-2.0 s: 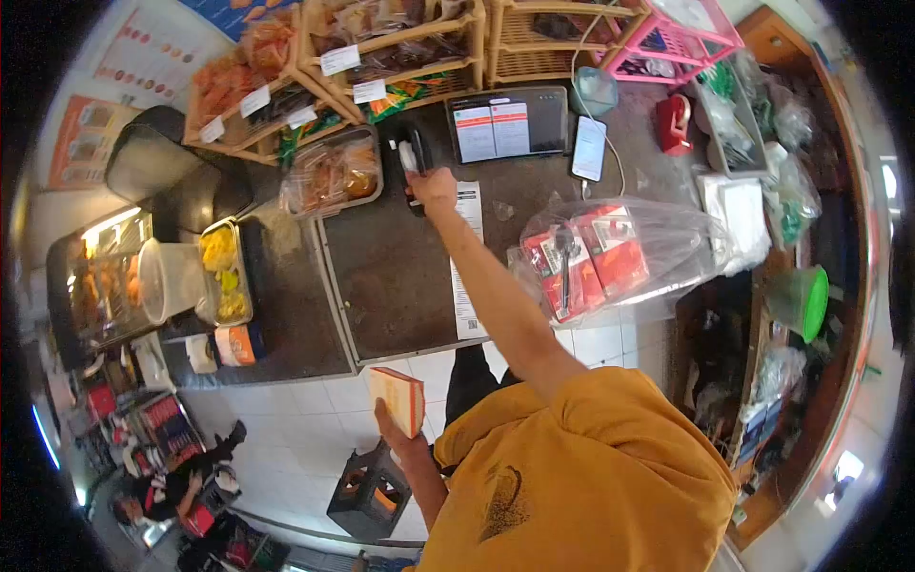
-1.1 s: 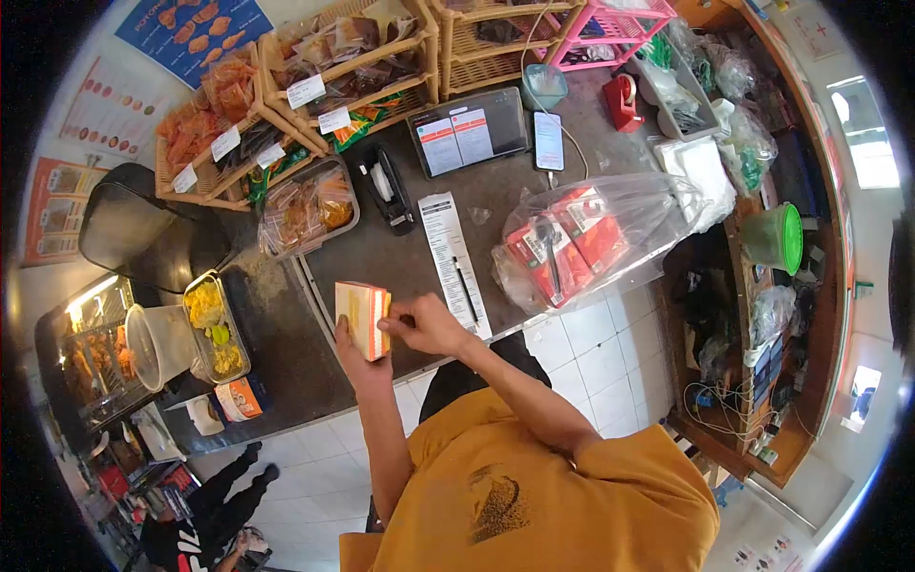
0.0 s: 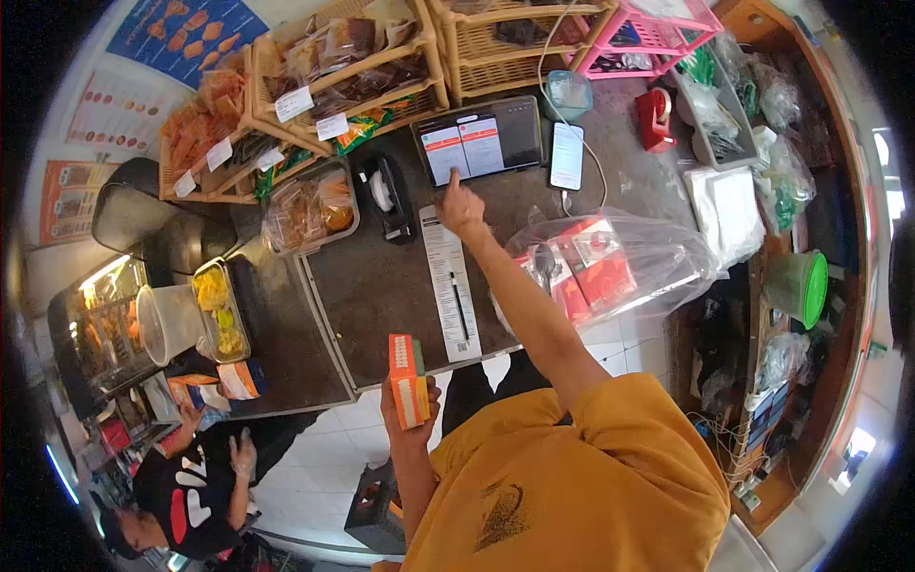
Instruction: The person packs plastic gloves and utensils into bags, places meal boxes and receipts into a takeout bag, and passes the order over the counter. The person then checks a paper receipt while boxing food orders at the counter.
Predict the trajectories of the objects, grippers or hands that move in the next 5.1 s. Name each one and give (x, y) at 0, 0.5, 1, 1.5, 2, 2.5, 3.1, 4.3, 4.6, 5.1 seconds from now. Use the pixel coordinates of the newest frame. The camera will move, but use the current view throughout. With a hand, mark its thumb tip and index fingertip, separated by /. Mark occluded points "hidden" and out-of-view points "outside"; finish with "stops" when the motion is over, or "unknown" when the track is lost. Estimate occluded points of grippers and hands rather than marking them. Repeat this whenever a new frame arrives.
small white and orange food box: (409, 380) (396, 389) (472, 366) (773, 375) (589, 312) (630, 319) (630, 319) (607, 299) (691, 352) (730, 386)
clear plastic bag of red meal boxes: (586, 269) (586, 269) (586, 269) (576, 272) (578, 288) (587, 303) (587, 298) (575, 313) (622, 335) (630, 360)
left hand: (383, 376)/(412, 370) (372, 390)/(400, 380) (428, 354)/(444, 333) (654, 296)/(654, 277) (577, 385)/(553, 363) (577, 405)/(558, 367) (563, 405)/(548, 363) (628, 341)/(617, 332) (721, 390)/(695, 401) (728, 469)/(681, 456)
right hand: (436, 199)/(459, 162) (441, 223)/(463, 177) (477, 377)/(477, 306) (784, 380)/(772, 313) (600, 291)/(581, 292) (651, 321)/(674, 269) (705, 244)/(706, 206) (704, 200)/(682, 198) (596, 305)/(572, 291) (685, 239)/(666, 240)

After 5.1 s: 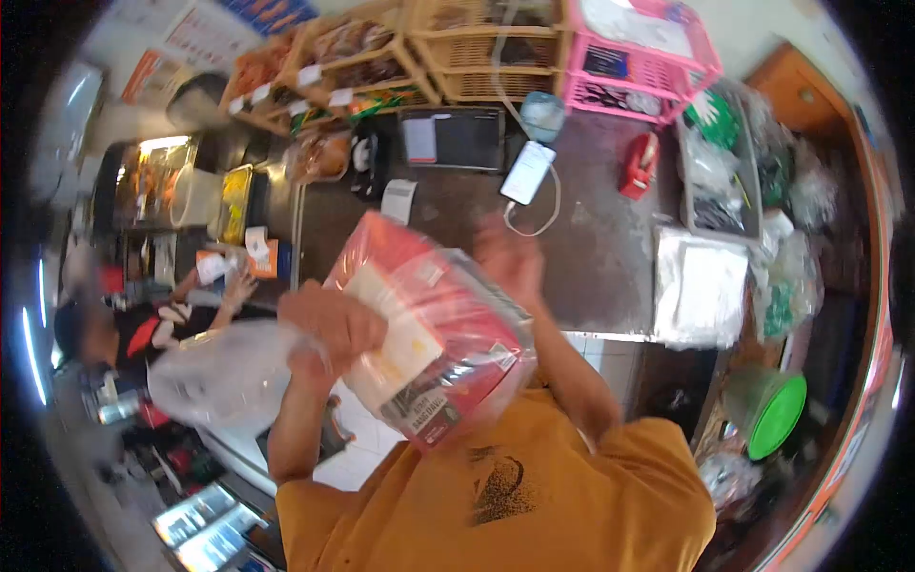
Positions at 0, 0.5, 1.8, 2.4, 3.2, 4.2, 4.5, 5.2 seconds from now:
small white and orange food box: (393, 340) hidden (500, 270) (501, 275) (493, 290) (503, 286) (501, 267) (506, 268)
clear plastic bag of red meal boxes: (429, 332) (469, 290) (494, 281) (497, 277) (489, 272) (494, 276) stops
left hand: (296, 367)/(314, 357) (329, 273)/(328, 292) (490, 269)/(491, 278) (500, 264)/(496, 261) (501, 265)/(509, 258) (509, 254)/(501, 269) (478, 286)/(477, 275) (477, 284)/(489, 283)
right hand: (529, 243)/(505, 237) (562, 230)/(551, 175) (543, 103)/(540, 101) (567, 91)/(568, 92) (513, 248)/(516, 251) (503, 325)/(502, 319) (485, 300)/(490, 293) (505, 289)/(509, 286)

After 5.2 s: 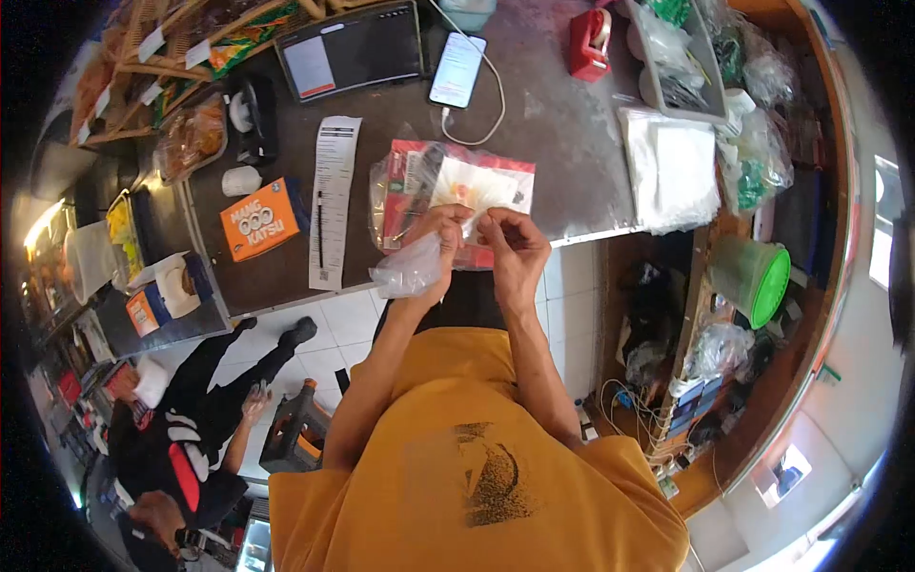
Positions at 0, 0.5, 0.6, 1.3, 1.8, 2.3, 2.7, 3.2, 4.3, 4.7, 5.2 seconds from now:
long paper receipt: (332, 202) (332, 202) (332, 202) (332, 202) (332, 202) (332, 202) (332, 202) (332, 202) (332, 202) (327, 151) (239, 247)
strip of clear tape: hidden hidden hidden hidden hidden hidden hidden hidden (352, 131) (331, 110) (220, 348)
left hand: (456, 228)/(464, 220) (460, 231)/(462, 226) (460, 231)/(461, 231) (455, 228)/(456, 232) (448, 231)/(454, 217) (453, 230)/(462, 222) (476, 315)/(524, 239) (586, 46)/(596, 79) (288, 139)/(289, 139) (286, 128)/(282, 132) (106, 328)/(92, 324)
right hand: (488, 222)/(489, 216) (490, 220)/(497, 213) (489, 221)/(496, 214) (476, 223)/(480, 215) (527, 174)/(519, 163) (495, 216)/(489, 203) (588, 102)/(591, 94) (622, 70)/(615, 75) (378, 129)/(396, 122) (391, 92)/(403, 89) (329, 382)/(362, 375)

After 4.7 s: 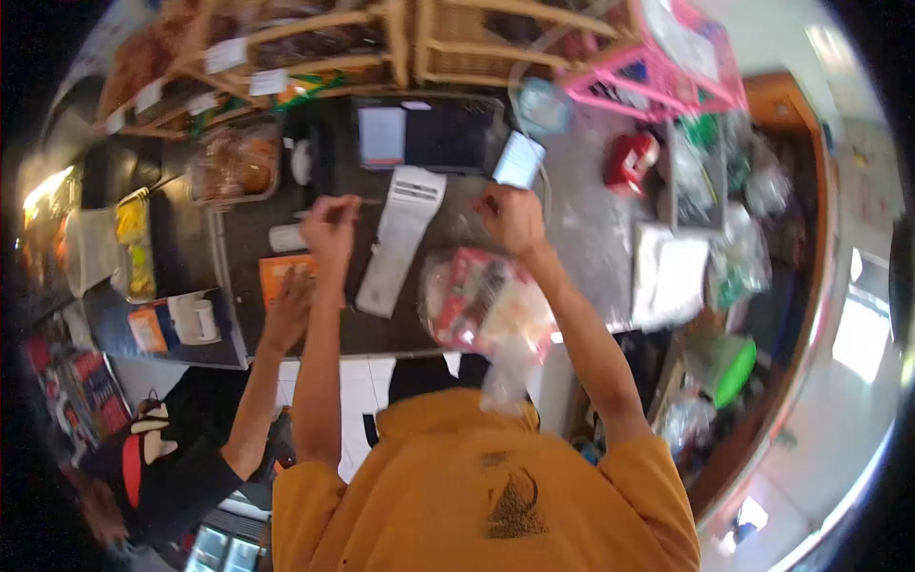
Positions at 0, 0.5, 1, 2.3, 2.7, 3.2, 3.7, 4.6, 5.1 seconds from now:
small white and orange food box: (519, 317) (519, 317) (519, 317) (515, 303) (540, 293) (733, 354) hidden hidden hidden
clear plastic bag of red meal boxes: (489, 305) (489, 305) (489, 305) (505, 307) (531, 309) (732, 376) (820, 386) (847, 363) hidden
long paper receipt: (399, 240) (352, 352) (493, 400) (514, 345) (536, 342) (720, 392) (817, 391) (842, 333) hidden
strip of clear tape: (412, 203) (370, 459) (512, 413) hidden hidden hidden hidden hidden hidden
left hand: (359, 203)/(353, 205) (187, 417)/(170, 413) (456, 416)/(452, 407) (447, 295)/(440, 283) (496, 313)/(488, 296) (763, 359)/(756, 341) (834, 357)/(832, 346) (852, 310)/(849, 307) (624, 409)/(621, 400)
right hand: (476, 206)/(485, 203) (499, 485)/(512, 477) (555, 425)/(559, 421) (549, 310)/(582, 280) (577, 297)/(557, 284) (727, 379)/(723, 355) (815, 415)/(815, 401) (822, 380)/(823, 371) (726, 409)/(726, 385)

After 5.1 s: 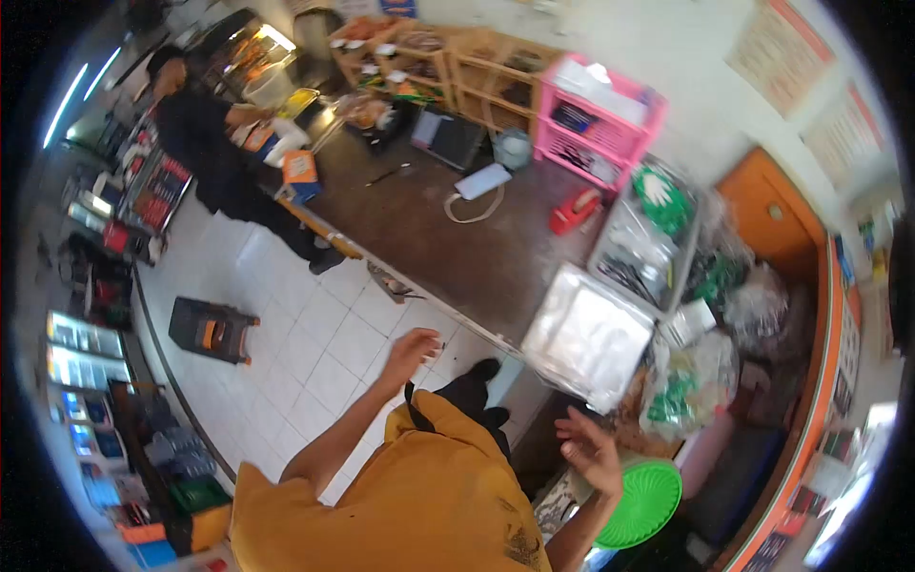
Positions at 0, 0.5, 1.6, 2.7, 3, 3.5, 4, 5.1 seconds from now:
orange Mang Katsu box: (300, 173) (300, 173) (381, 206) stops
paper receipt with QR code: hidden hidden hidden (252, 123) (252, 123) (252, 123) (252, 123) (302, 144)
small folded printed slip: hidden hidden (282, 152) (297, 165) (275, 154) stops
left hand: (431, 343)/(437, 337) (284, 258)/(289, 256) (348, 219)/(352, 214) (284, 156)/(284, 160) (282, 145)/(280, 148) (293, 173)/(293, 173) (264, 245)/(270, 246) (276, 225)/(280, 226)
right hand: (561, 448)/(573, 410) (299, 199)/(322, 172) (402, 197)/(418, 192) (327, 228)/(334, 231) (329, 230)/(335, 232) (262, 144)/(266, 145) (285, 118)/(291, 116) (273, 122)/(279, 124)

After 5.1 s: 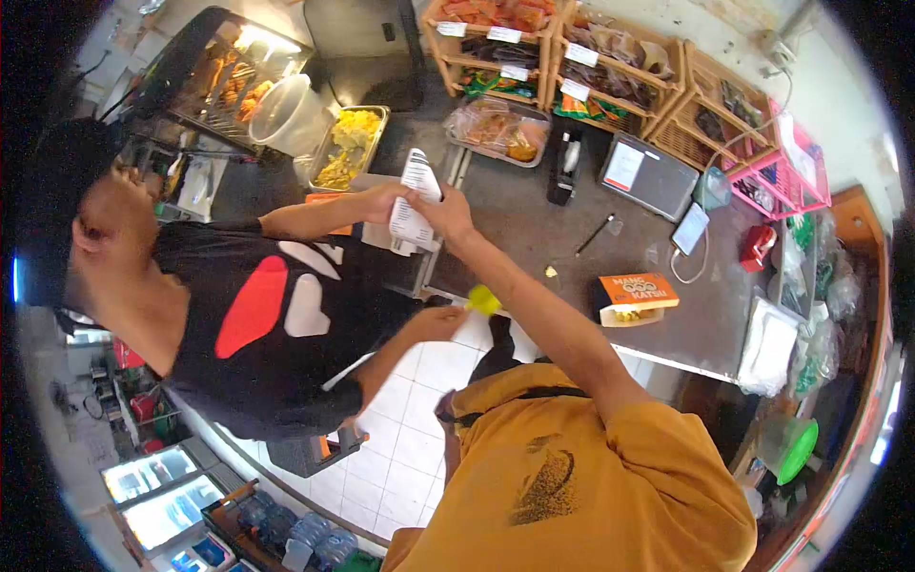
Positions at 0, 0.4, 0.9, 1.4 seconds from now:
paper receipt with QR code: (416, 199) (516, 210) (518, 222) (499, 278)
left hand: (463, 347)/(465, 344) (462, 285)/(478, 275) (557, 169)/(578, 159) (540, 240)/(562, 219)
right hand: (409, 196)/(416, 195) (539, 203)/(529, 197) (605, 352)/(600, 339) (652, 273)/(659, 260)

